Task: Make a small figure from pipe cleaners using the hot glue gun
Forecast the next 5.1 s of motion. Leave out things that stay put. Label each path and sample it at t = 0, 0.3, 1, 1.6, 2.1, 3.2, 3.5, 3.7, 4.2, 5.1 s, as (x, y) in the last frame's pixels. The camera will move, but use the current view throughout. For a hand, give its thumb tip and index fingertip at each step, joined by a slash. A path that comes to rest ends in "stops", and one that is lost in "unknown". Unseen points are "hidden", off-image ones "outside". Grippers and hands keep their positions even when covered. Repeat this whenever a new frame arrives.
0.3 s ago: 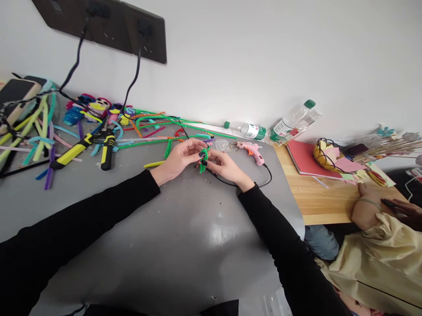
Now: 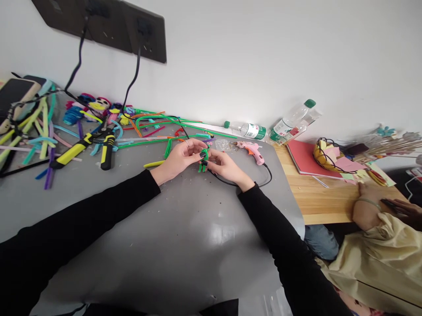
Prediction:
bent green pipe cleaner piece: (204, 159) (205, 157) (205, 157) (203, 161) (204, 158) (204, 152) (205, 152) (205, 152) (204, 152) (202, 149)
left hand: (208, 155)/(205, 149) (210, 157)/(205, 150) (208, 156)/(204, 149) (206, 161)/(207, 157) (206, 156)/(206, 150) (201, 149)/(200, 144) (202, 150)/(201, 147) (201, 151)/(202, 147) (197, 148)/(200, 145) (202, 153)/(203, 141)
right hand: (201, 162)/(204, 163) (202, 162)/(207, 162) (202, 162)/(204, 162) (201, 165)/(202, 162) (202, 162)/(205, 162) (208, 153)/(200, 156) (209, 155)/(209, 162) (210, 155)/(212, 162) (205, 155)/(206, 162) (206, 155)/(211, 163)

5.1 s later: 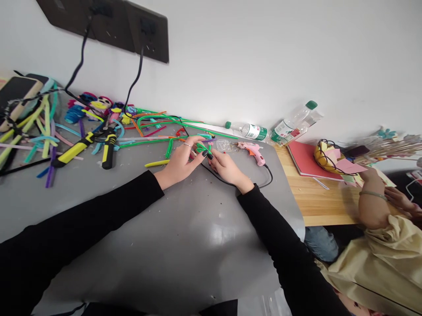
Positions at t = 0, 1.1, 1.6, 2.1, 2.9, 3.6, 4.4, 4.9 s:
bent green pipe cleaner piece: (204, 149) (206, 153) (205, 153) (206, 154) (206, 154) (210, 156) (207, 157) (205, 161)
left hand: (204, 154)/(205, 141) (204, 148)/(200, 142) (202, 149)/(201, 142) (203, 150)/(202, 142) (204, 151)/(203, 144) (210, 157)/(207, 151) stops
right hand: (207, 155)/(212, 163) (207, 156)/(213, 164) (209, 154)/(214, 164) (209, 155)/(213, 166) (211, 152)/(209, 163) (215, 143)/(207, 155) (208, 158)/(211, 168) (206, 160)/(213, 170)

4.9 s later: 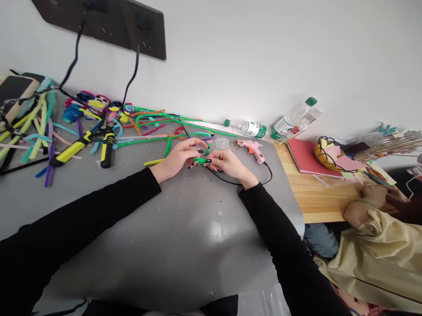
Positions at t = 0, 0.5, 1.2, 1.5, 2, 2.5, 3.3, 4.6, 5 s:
bent green pipe cleaner piece: (203, 159) (205, 151) (204, 152) (204, 152) (203, 152) (204, 152) (204, 153) (209, 150) (207, 150)
left hand: (202, 156)/(205, 148) (202, 152)/(202, 145) (200, 151)/(200, 144) (201, 150)/(200, 143) (199, 150)/(199, 142) (202, 150)/(200, 144) (203, 151)/(200, 147) (198, 161)/(209, 160) (200, 154)/(204, 147)
right hand: (205, 159)/(211, 168) (210, 154)/(203, 158) (209, 157)/(212, 165) (208, 158)/(211, 165) (207, 157)/(210, 164) (203, 159)/(211, 164) (204, 159)/(207, 163) (210, 146)/(224, 159) (211, 145)/(217, 159)

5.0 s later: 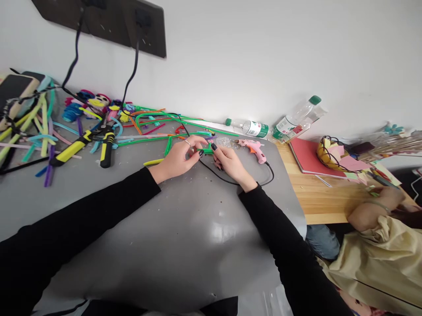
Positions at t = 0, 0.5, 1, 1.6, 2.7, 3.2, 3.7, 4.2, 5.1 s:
bent green pipe cleaner piece: (208, 150) (204, 151) (204, 150) (205, 151) (206, 157) (205, 147) (208, 161) (210, 153) (209, 151)
left hand: (201, 154)/(205, 146) (198, 148)/(200, 140) (198, 147)/(198, 141) (198, 147)/(198, 141) (204, 158)/(209, 155) (201, 150)/(207, 144) (204, 160)/(212, 143) (198, 153)/(209, 146) (199, 151)/(205, 146)
right hand: (212, 145)/(218, 159) (211, 149)/(215, 159) (211, 148)/(216, 158) (213, 148)/(221, 160) (211, 149)/(212, 157) (208, 154)/(209, 152) (210, 153)/(208, 153) (215, 146)/(218, 154) (211, 146)/(220, 158)

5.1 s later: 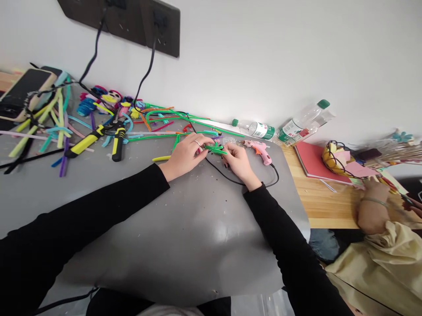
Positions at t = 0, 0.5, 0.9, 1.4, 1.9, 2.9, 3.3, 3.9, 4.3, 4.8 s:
right hand: (219, 145)/(227, 157) (219, 147)/(226, 157) (217, 149)/(223, 158) (216, 150)/(222, 161) (218, 152)/(221, 162) (219, 155)/(223, 162) (217, 153)/(224, 162) (215, 150)/(223, 161) (217, 150)/(223, 159) (258, 142)/(263, 138)

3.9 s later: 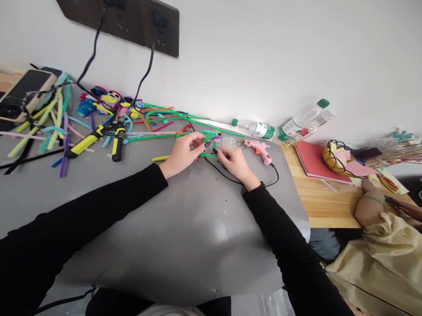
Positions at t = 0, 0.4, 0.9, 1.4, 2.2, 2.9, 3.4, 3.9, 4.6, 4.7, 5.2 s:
pink hot glue gun: (260, 149) (260, 149) (258, 145) (259, 149) (260, 133) (241, 144) (244, 144) (234, 149) (235, 145) stops
left hand: (205, 145)/(205, 142) (209, 146)/(210, 143) (207, 144)/(207, 144) (205, 144)/(205, 143) (206, 146)/(206, 146) (204, 150)/(208, 143) (203, 148)/(206, 150) (205, 149)/(206, 149) (202, 147)/(203, 148) (202, 148)/(203, 148) (203, 149)/(205, 151)
right hand: (215, 150)/(222, 161) (217, 150)/(222, 159) (257, 142)/(263, 138) (259, 154)/(265, 153) (259, 149)/(263, 141) (236, 153)/(250, 155) (241, 153)/(250, 154) (233, 159)/(243, 158) (233, 155)/(245, 155) stops

